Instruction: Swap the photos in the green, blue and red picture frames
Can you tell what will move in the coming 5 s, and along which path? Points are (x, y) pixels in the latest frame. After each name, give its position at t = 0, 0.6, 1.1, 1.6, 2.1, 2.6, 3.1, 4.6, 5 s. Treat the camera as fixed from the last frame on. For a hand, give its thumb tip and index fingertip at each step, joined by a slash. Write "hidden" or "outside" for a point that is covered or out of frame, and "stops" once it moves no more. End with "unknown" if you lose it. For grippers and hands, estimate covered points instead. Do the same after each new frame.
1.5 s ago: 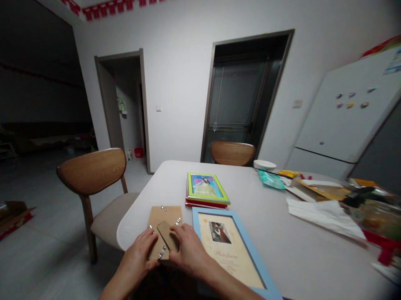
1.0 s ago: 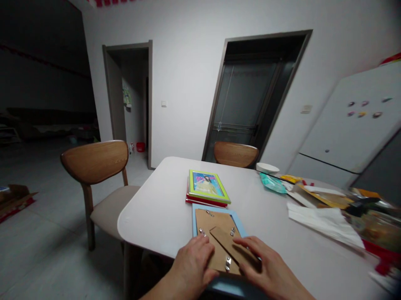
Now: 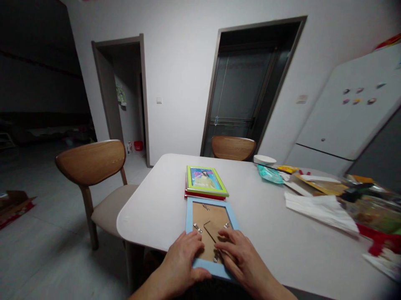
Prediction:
light blue picture frame: (212, 236) (214, 237) (217, 239) (213, 236) (214, 237) (214, 238) (220, 232) (275, 229) (275, 229)
left hand: (211, 283)/(207, 251) (208, 280)/(205, 254) (209, 280)/(204, 254) (209, 278)/(202, 259) (207, 279)/(201, 261) (205, 280)/(203, 255) (220, 278)/(221, 253) (200, 199)/(197, 185) (198, 202)/(198, 189)
right hand: (223, 254)/(212, 248) (227, 247)/(219, 232) (229, 231)/(228, 235) (199, 231)/(197, 234) (207, 211)/(205, 212) (206, 204)/(208, 206) (235, 204)/(232, 201) (227, 191)/(226, 190) (222, 183)/(221, 183)

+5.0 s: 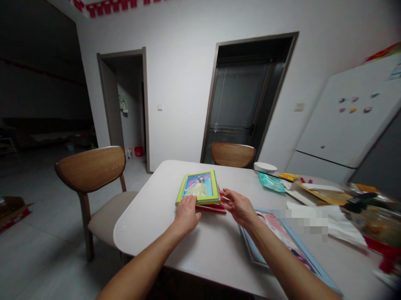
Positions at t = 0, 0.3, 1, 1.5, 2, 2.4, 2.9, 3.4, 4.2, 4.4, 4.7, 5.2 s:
green picture frame: (199, 187) (181, 196) (184, 237) (214, 253) (215, 253) (214, 250) (213, 248) (212, 248) (212, 249) (212, 247) (213, 251) (216, 256)
brown backing board of the green frame: hidden hidden (186, 238) (213, 250) (214, 251) (213, 248) (211, 246) (211, 248) (210, 246) (211, 244) (210, 241) (181, 223)
photo of woman in yellow dress with cream backing paper: (199, 187) (181, 195) hidden hidden hidden hidden hidden hidden hidden hidden hidden (217, 249)
left hand: (198, 213)/(198, 198) (193, 206)/(199, 201) (165, 228)/(159, 215) (185, 294)/(186, 253) (191, 257)/(185, 228) (192, 253)/(186, 228) (190, 252)/(187, 229) (191, 252)/(188, 229) (190, 253)/(187, 229) (190, 252)/(186, 229) (194, 242)/(192, 230) (169, 216)/(170, 219)
right hand: (222, 192)/(222, 192) (213, 193)/(212, 191) (204, 222)/(202, 213) (219, 254)/(216, 240) (230, 243)/(222, 241) (219, 235)/(214, 234) (195, 232)/(195, 235) (204, 218)/(201, 216) (215, 257)/(208, 244) (218, 254)/(208, 238) (216, 247)/(207, 230) (219, 238)/(215, 228)

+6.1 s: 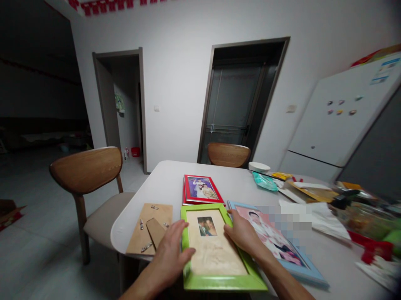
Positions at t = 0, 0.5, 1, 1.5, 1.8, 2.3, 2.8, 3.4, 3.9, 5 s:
green picture frame: (216, 244) (214, 242) (213, 248) (212, 250) stops
brown backing board of the green frame: (151, 229) (151, 229) (151, 229) (151, 229) (151, 229) (151, 229) (151, 229) (151, 229) (151, 229) (207, 245)
photo of woman in yellow dress with cream backing paper: (214, 240) (209, 234) (174, 236) (179, 239) (179, 224) (214, 230) (214, 241) (209, 239) (209, 244) hidden
left hand: (188, 249)/(187, 224) (230, 268)/(230, 233) (156, 250)/(157, 229) (169, 273)/(178, 241) (174, 248)/(185, 226) (191, 233)/(185, 216) (198, 268)/(198, 241) (203, 282)/(196, 243) (181, 281)/(178, 240) (201, 279)/(203, 264)
right hand: (230, 226)/(227, 211) (225, 219)/(224, 202) (229, 235)/(224, 225) (198, 233)/(197, 219) (192, 216)/(185, 212) (226, 219)/(219, 208) (224, 228)/(213, 218) (219, 226)/(210, 222) (213, 228)/(219, 228) (223, 260)/(212, 247)

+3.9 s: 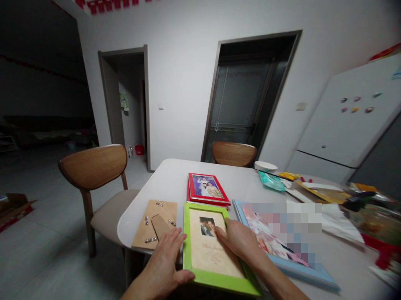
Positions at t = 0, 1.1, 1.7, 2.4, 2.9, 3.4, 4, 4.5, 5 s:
brown backing board of the green frame: (157, 225) (213, 241) (210, 238) (212, 242) (212, 241) (212, 240) (211, 243) (211, 246) (217, 243)
left hand: (186, 276)/(184, 236) (207, 275)/(208, 260) (211, 295)/(204, 266) (211, 295)/(203, 269) (211, 293)/(203, 266) (210, 293)/(201, 271) (209, 296)/(201, 269) (205, 297)/(203, 264) (212, 289)/(215, 261)
right hand: (218, 226)/(224, 226) (229, 257)/(217, 244) (216, 269)/(206, 263) (228, 236)/(225, 242) (228, 237)/(225, 242) (195, 231)/(195, 240) (198, 219)/(199, 222) (203, 211)/(205, 213) (225, 206)/(220, 207)

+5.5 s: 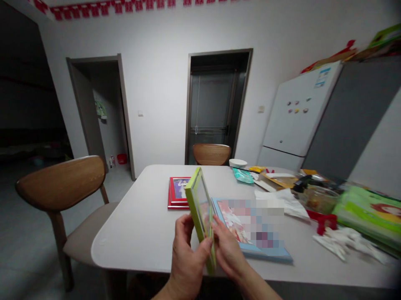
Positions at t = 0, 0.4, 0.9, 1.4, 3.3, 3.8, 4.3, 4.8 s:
green picture frame: (201, 218) (248, 222) (244, 223) (253, 210) (244, 208) stops
photo of woman in yellow dress with cream backing paper: hidden (245, 219) (242, 220) (252, 208) (243, 207) stops
red picture frame: (180, 190) (180, 190) (180, 190) (192, 188) (188, 244) stops
purple wedding photo with cream backing paper: (181, 189) (181, 189) (181, 189) (192, 186) hidden hidden hidden hidden
left hand: (208, 236)/(197, 217) (234, 246)/(229, 232) (206, 231)/(202, 218) (188, 205)/(186, 197) (190, 286)/(192, 278) (170, 250)/(171, 226) (166, 249)/(167, 225) (166, 249)/(169, 224)
right hand: (211, 220)/(207, 211) (262, 213)/(258, 205) (235, 241)/(234, 222) (238, 226)/(239, 217) (198, 247)/(191, 233) (204, 231)/(201, 234) (173, 228)/(173, 233) (181, 218)/(179, 215)

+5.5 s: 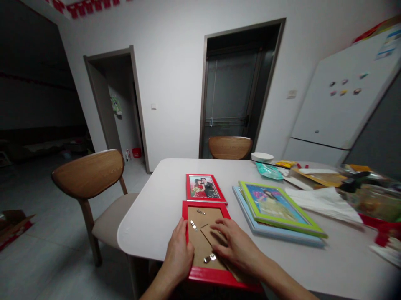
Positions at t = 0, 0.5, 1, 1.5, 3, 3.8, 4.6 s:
red picture frame: (214, 242) (219, 248) (217, 242) (219, 242) (217, 250) stops
brown backing board of the red frame: (212, 238) (212, 231) (162, 226) (167, 233) (157, 234) stops
purple wedding photo with cream backing paper: hidden hidden (215, 237) (218, 238) (189, 234) (208, 227) (221, 235)
left hand: (188, 243)/(187, 220) (196, 234)/(193, 222) (152, 219)/(153, 222) (164, 236)/(162, 219) (178, 261)/(178, 235) (194, 231)/(186, 214) (209, 267)/(208, 242)
right hand: (214, 247)/(208, 232) (217, 235)/(210, 221) (231, 232)/(229, 222) (237, 227)/(235, 209) (210, 229)/(210, 213) (223, 213)/(218, 201) (232, 214)/(228, 205)

